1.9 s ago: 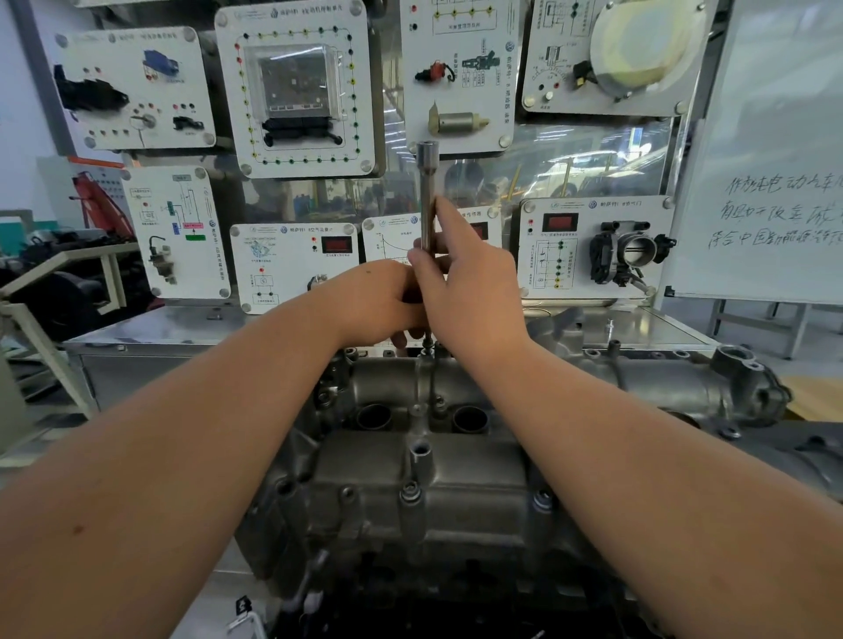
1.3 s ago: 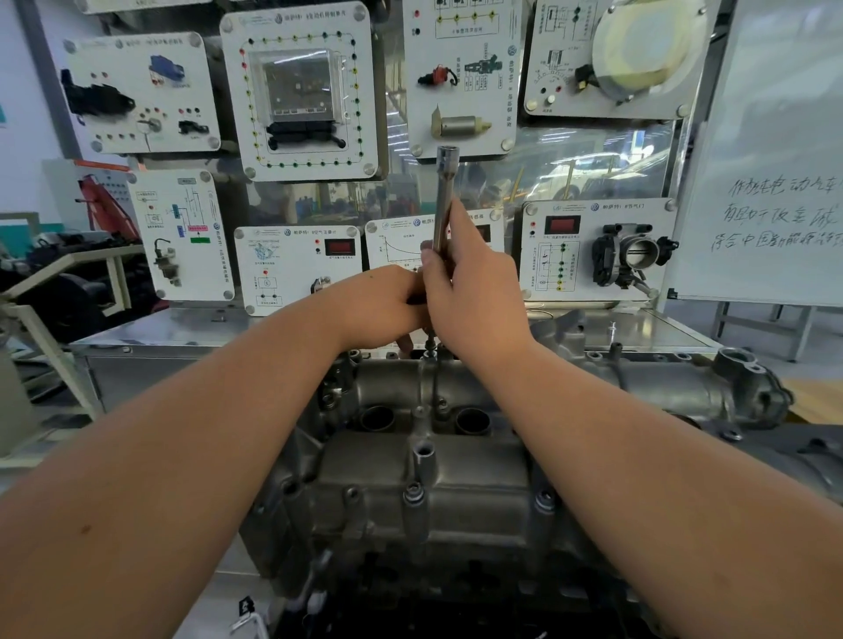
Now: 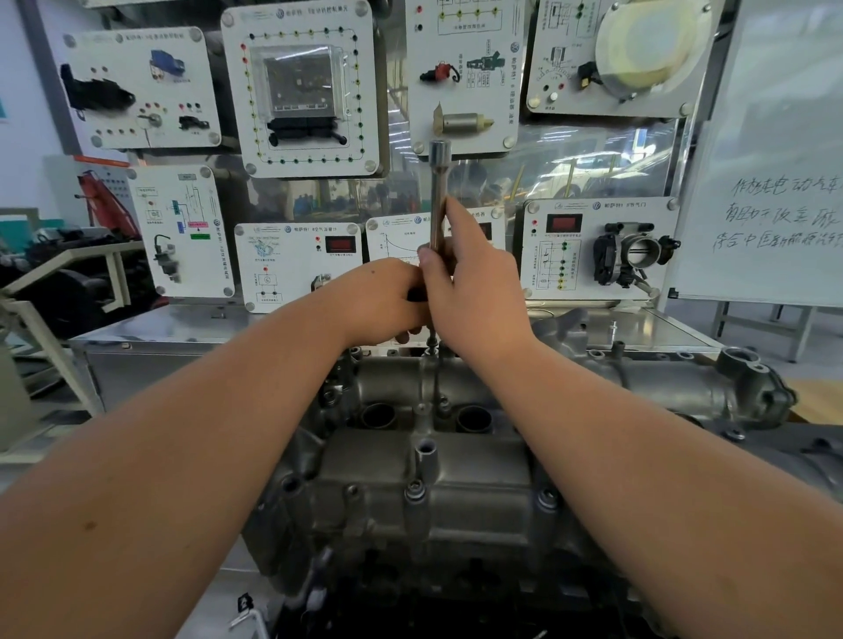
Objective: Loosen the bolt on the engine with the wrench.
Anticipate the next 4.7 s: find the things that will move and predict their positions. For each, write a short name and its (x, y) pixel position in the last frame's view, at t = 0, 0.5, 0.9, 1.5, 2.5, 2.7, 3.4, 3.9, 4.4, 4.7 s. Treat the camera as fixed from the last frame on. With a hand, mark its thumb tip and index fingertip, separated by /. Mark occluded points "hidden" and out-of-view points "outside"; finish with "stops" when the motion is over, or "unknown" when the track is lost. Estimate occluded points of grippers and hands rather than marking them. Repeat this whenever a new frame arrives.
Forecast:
right hand: (426, 247)/(440, 194) (433, 246)/(442, 215) (427, 246)/(447, 188) (432, 247)/(456, 179) (432, 246)/(443, 204) (429, 248)/(452, 184) (422, 250)/(445, 191) (417, 249)/(439, 193) (415, 251)/(432, 203) (427, 248)/(447, 186)

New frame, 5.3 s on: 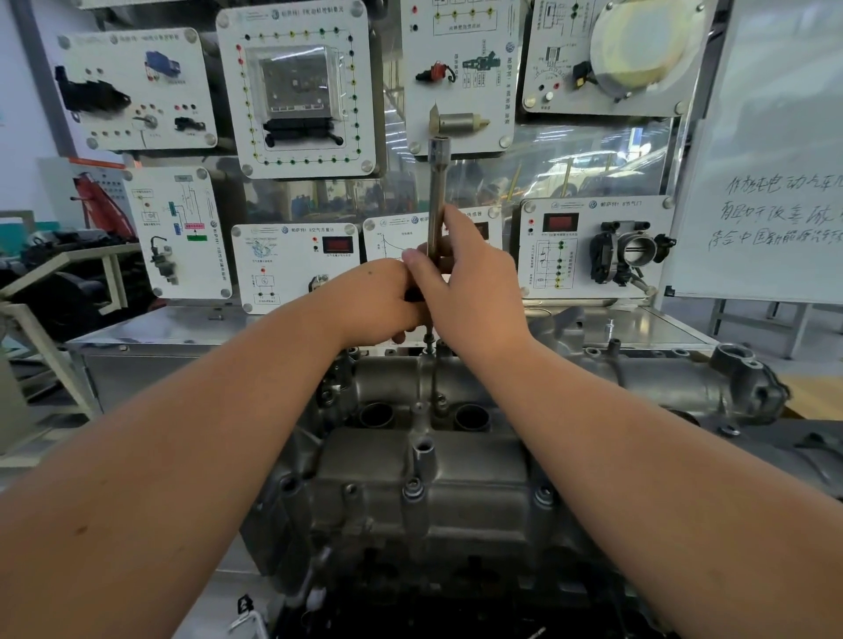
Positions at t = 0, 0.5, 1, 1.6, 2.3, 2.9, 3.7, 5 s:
right hand: (413, 247)/(426, 215) (419, 245)/(429, 212) (413, 247)/(425, 206) (421, 244)/(429, 215) (423, 243)/(433, 196) stops

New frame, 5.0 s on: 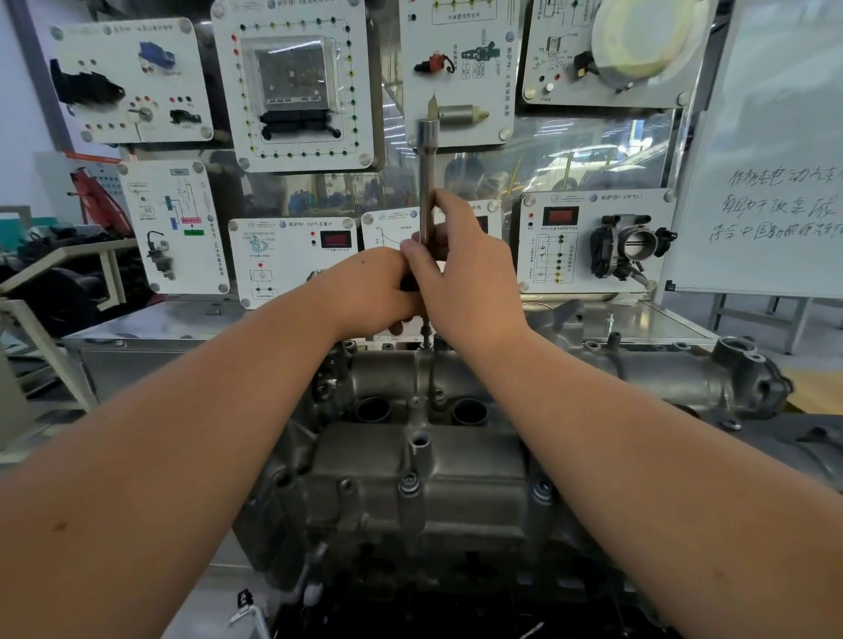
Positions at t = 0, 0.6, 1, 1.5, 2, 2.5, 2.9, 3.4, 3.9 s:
right hand: (409, 238)/(428, 189) (412, 236)/(424, 197) (405, 238)/(420, 205) (408, 235)/(421, 210) (412, 232)/(421, 202) (419, 231)/(429, 195) (410, 235)/(423, 196) (407, 235)/(435, 176) (416, 233)/(442, 171)

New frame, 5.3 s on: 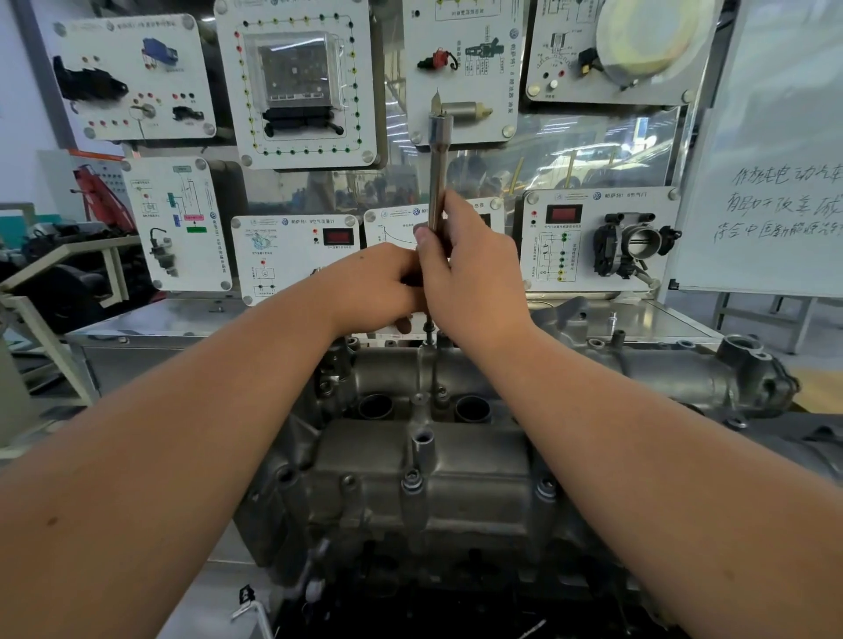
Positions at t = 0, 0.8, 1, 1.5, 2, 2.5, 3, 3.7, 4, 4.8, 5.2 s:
right hand: (422, 229)/(425, 202) (419, 226)/(430, 196) (429, 227)/(450, 164) (427, 224)/(439, 199) (421, 227)/(427, 204) (413, 231)/(426, 227) (414, 233)/(435, 174) (424, 228)/(445, 169) (416, 227)/(438, 185) (427, 231)/(452, 168) (428, 226)/(446, 170)

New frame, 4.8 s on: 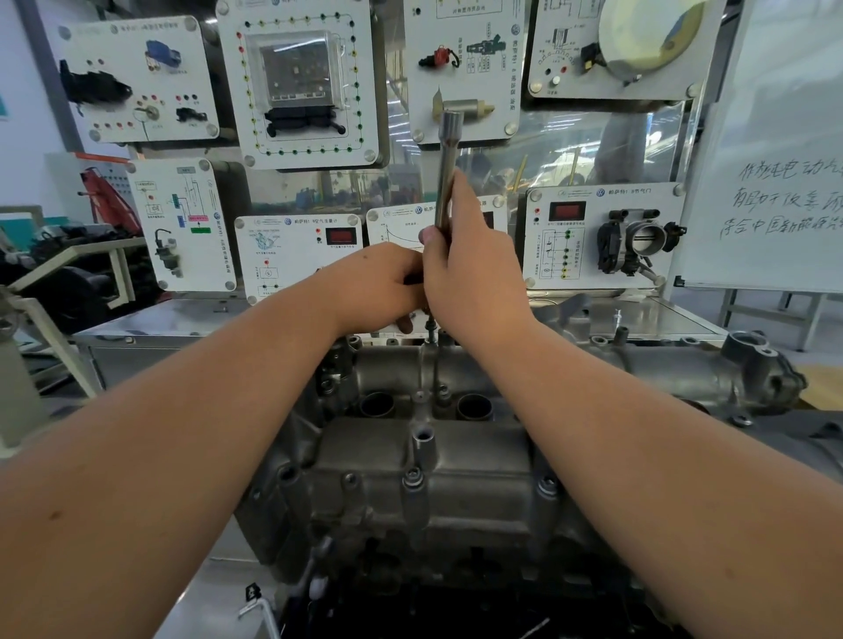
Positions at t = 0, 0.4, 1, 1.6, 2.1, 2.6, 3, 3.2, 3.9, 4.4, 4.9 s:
right hand: (428, 229)/(453, 165) (429, 224)/(447, 167) (415, 223)/(451, 162) (415, 224)/(437, 176) (416, 223)/(434, 178) (418, 226)/(424, 196) (412, 226)/(430, 182) (429, 222)/(432, 228) (415, 222)/(444, 166) (411, 222)/(433, 171) (415, 221)/(437, 172)

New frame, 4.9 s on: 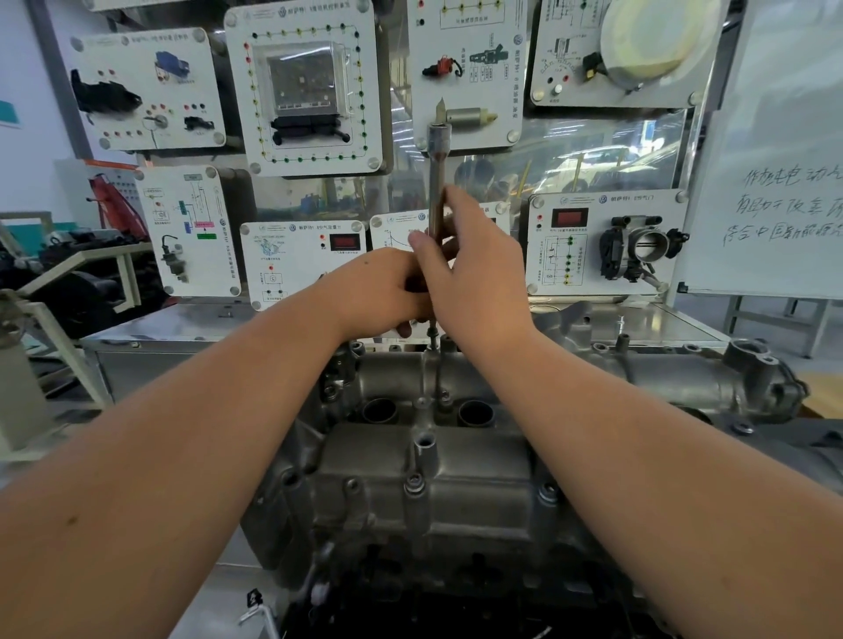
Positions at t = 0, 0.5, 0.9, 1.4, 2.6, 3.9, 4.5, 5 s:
right hand: (417, 229)/(439, 182) (417, 231)/(439, 182) (409, 231)/(434, 181) (413, 227)/(438, 182) (422, 230)/(428, 229) (412, 231)/(429, 188) (424, 232)/(429, 236) (423, 230)/(433, 190)

